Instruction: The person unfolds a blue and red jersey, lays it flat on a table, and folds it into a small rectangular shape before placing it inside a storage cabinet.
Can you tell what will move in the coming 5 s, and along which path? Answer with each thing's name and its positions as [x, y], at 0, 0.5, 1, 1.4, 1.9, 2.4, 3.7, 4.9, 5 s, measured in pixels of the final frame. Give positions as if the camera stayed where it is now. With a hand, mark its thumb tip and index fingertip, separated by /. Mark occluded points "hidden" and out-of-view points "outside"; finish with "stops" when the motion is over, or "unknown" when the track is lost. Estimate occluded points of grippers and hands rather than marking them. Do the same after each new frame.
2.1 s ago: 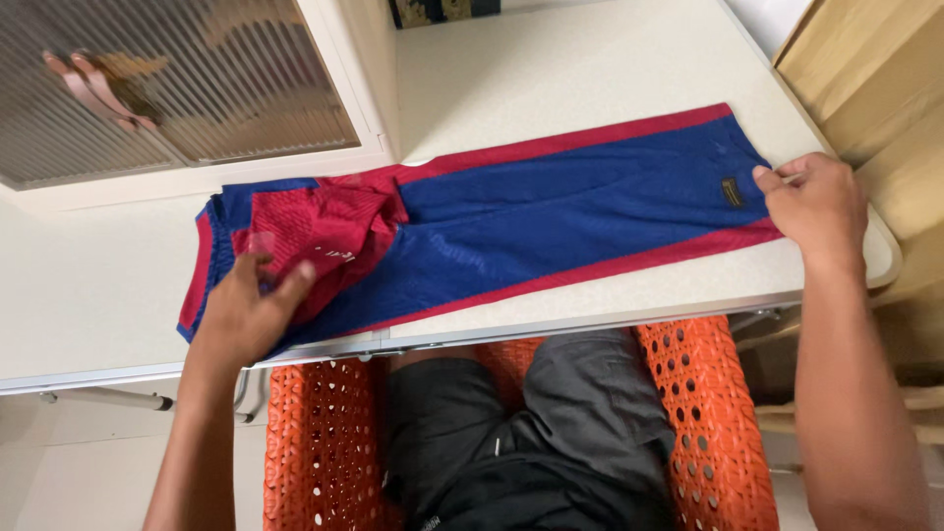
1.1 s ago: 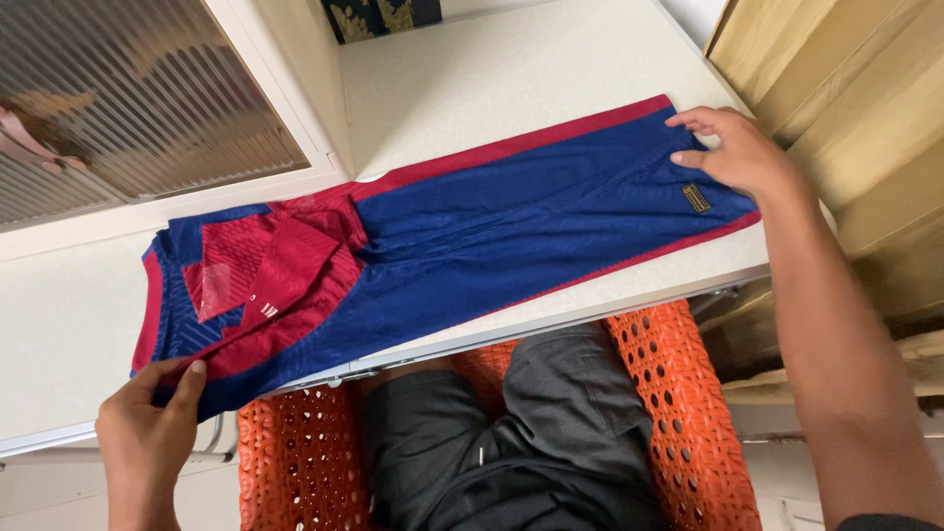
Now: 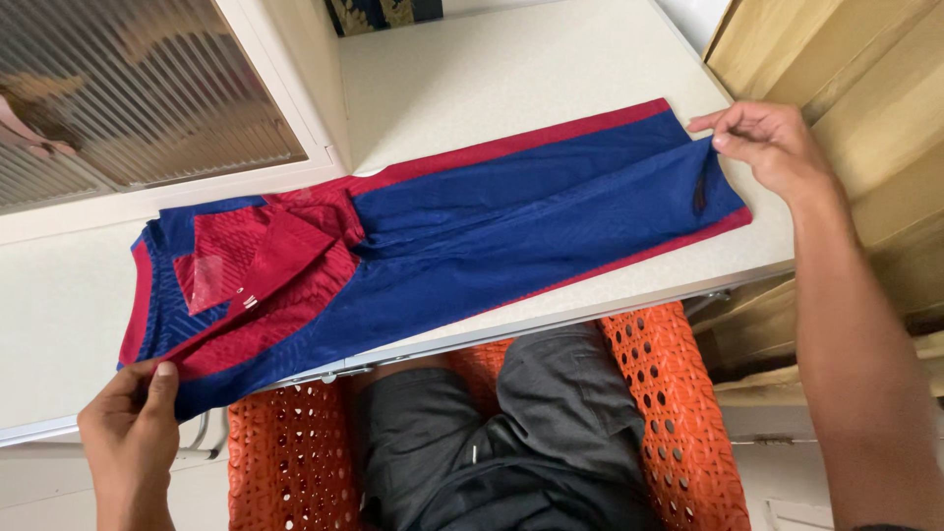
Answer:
left hand: [166, 363]/[175, 367] [153, 364]/[165, 368] [281, 328]/[258, 306] [422, 261]/[412, 252] [417, 239]/[399, 235] [499, 229]/[487, 221] [582, 193]/[563, 189] stops
right hand: [716, 139]/[716, 139] [700, 151]/[722, 143] [698, 160]/[710, 129] [709, 167]/[707, 146] [696, 178]/[728, 152] [704, 169]/[721, 130] [724, 183]/[746, 145] [702, 159]/[711, 156] [698, 170]/[714, 162]

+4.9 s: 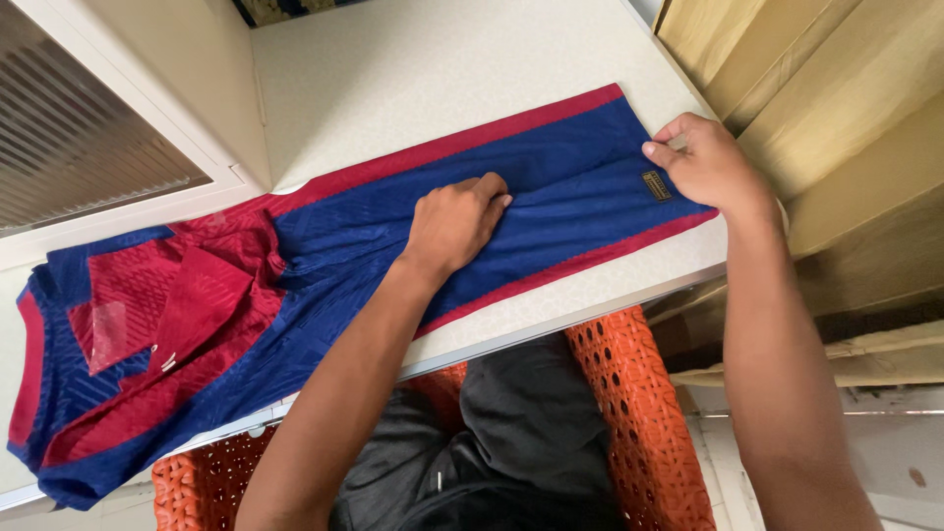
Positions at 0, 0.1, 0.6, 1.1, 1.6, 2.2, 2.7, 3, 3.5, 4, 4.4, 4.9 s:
blue and red jersey: [376, 265] [376, 269] [377, 267] [374, 274] [364, 275] [377, 275] [372, 273] [378, 271] [383, 269] [393, 258] [402, 247] [471, 216]
left hand: [508, 199]/[497, 196] [509, 203]/[496, 194] [503, 211]/[493, 199] [444, 332]/[455, 320] [436, 357]/[447, 342] [431, 264]/[401, 204] [426, 259]/[394, 202] [419, 225]/[383, 178] [399, 207]/[352, 164] [402, 218]/[363, 176] [335, 269]/[301, 221] [200, 468]/[134, 414]
right hand: [646, 152]/[657, 148] [643, 164]/[661, 153] [634, 162]/[674, 150] [638, 158]/[672, 146] [643, 143]/[674, 151] [433, 240]/[433, 188] [585, 168]/[611, 126] [476, 166]/[486, 134] [578, 123]/[600, 84] [474, 180]/[486, 137] [485, 199]/[491, 147] [532, 165]/[547, 112]

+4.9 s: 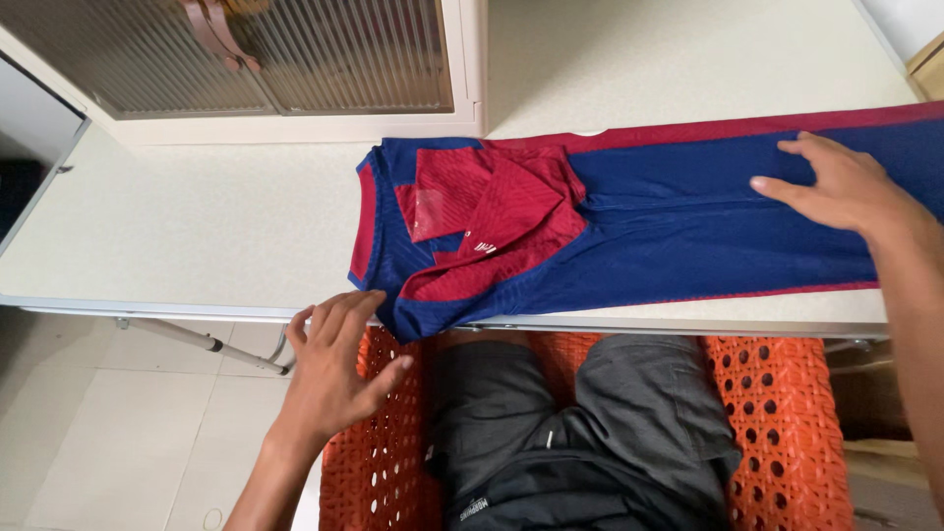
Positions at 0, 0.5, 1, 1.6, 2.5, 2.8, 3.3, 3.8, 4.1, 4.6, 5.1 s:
left hand: [408, 356]/[377, 293] [405, 327]/[404, 318] [379, 282]/[378, 269] [392, 294]/[382, 291] [385, 293]/[374, 293] [448, 215]/[415, 203] [449, 163]/[441, 162] [449, 156]/[440, 159] [461, 167]/[457, 162] [416, 226]/[437, 215] [405, 218]/[416, 213]
right hand: [742, 188]/[771, 141] [507, 237]/[484, 227] [471, 130]/[490, 116] [518, 163]/[538, 146] [471, 128]/[462, 93] [480, 136]/[484, 97] [549, 156]/[552, 143] [546, 128]/[563, 121] [534, 162]/[537, 145] [573, 216]/[545, 211] [577, 216]/[558, 217]

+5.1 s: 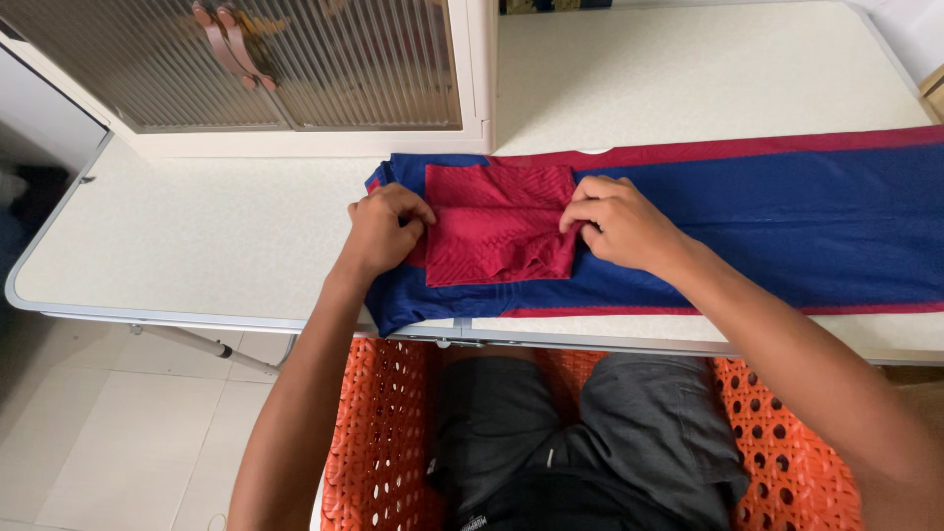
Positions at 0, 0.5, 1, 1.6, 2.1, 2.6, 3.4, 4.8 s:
blue and red jersey: [671, 232] [673, 230] [669, 233] [664, 244] [604, 251] [561, 261] [587, 261] [574, 251]
left hand: [415, 227]/[426, 222] [529, 234]/[522, 181] [514, 244]/[489, 191] [514, 247]/[493, 194] [448, 262]/[430, 209] [543, 194]/[533, 172] [833, 174]/[820, 151] [655, 160]/[674, 160]
right hand: [586, 228]/[567, 228] [537, 222]/[536, 190] [636, 233]/[640, 184] [854, 185]/[890, 158] [800, 181]/[822, 152] outside [932, 290]/outside [718, 317]/[739, 306]

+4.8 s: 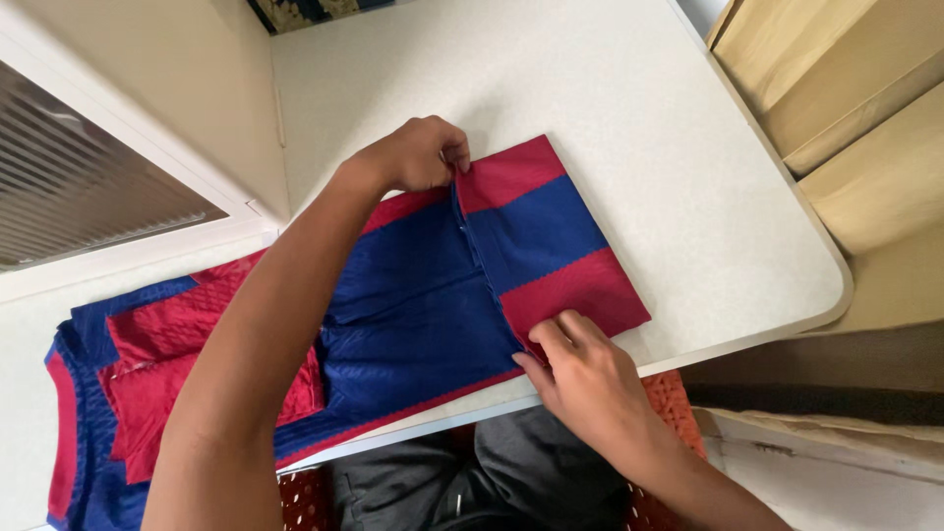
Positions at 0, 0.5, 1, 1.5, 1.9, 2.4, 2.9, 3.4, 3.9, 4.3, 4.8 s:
blue and red jersey: [361, 317] [347, 338] [340, 351] [344, 344] [347, 343] [344, 345] [342, 336] [343, 342] [508, 275] [468, 290] [447, 311]
left hand: [443, 173]/[465, 166] [471, 233]/[488, 211] [514, 380]/[531, 363] [622, 307]/[619, 238] [570, 241]/[563, 181] [563, 188]/[572, 139] [516, 140]/[549, 138] [523, 140]/[533, 147] [643, 26]/[659, 26] [478, 154]/[483, 143] [458, 215]/[469, 197]
right hand: [519, 355]/[537, 337] [604, 360]/[579, 346] [642, 334]/[615, 322] [547, 299]/[568, 247] [494, 326]/[597, 248] [498, 324]/[603, 248] [621, 288]/[642, 277] [623, 322]/[629, 331] [809, 246]/[819, 236] [606, 336]/[627, 333] [608, 374]/[596, 356]

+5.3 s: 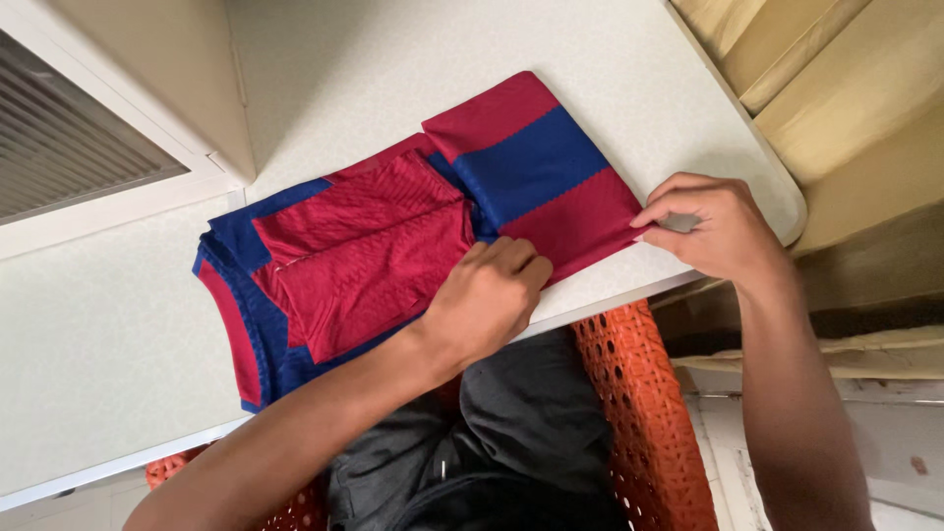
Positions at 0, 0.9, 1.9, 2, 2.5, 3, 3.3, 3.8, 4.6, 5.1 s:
blue and red jersey: [413, 243] [425, 252] [420, 255] [422, 255] [425, 258] [427, 256] [432, 257] [428, 255] [424, 251] [425, 248]
left hand: [532, 293]/[538, 280] [647, 258]/[644, 186] [420, 156]/[418, 136] [423, 156]/[419, 142] [419, 139]/[411, 138] [436, 146]/[425, 131] stops
right hand: [644, 234]/[642, 221] [512, 258]/[546, 200] [486, 177]/[497, 121] [459, 141]/[450, 109] [446, 136]/[431, 132] [451, 139]/[448, 106] [529, 95]/[525, 71] [506, 90]/[506, 91] [508, 89]/[519, 73] [557, 219]/[573, 151]

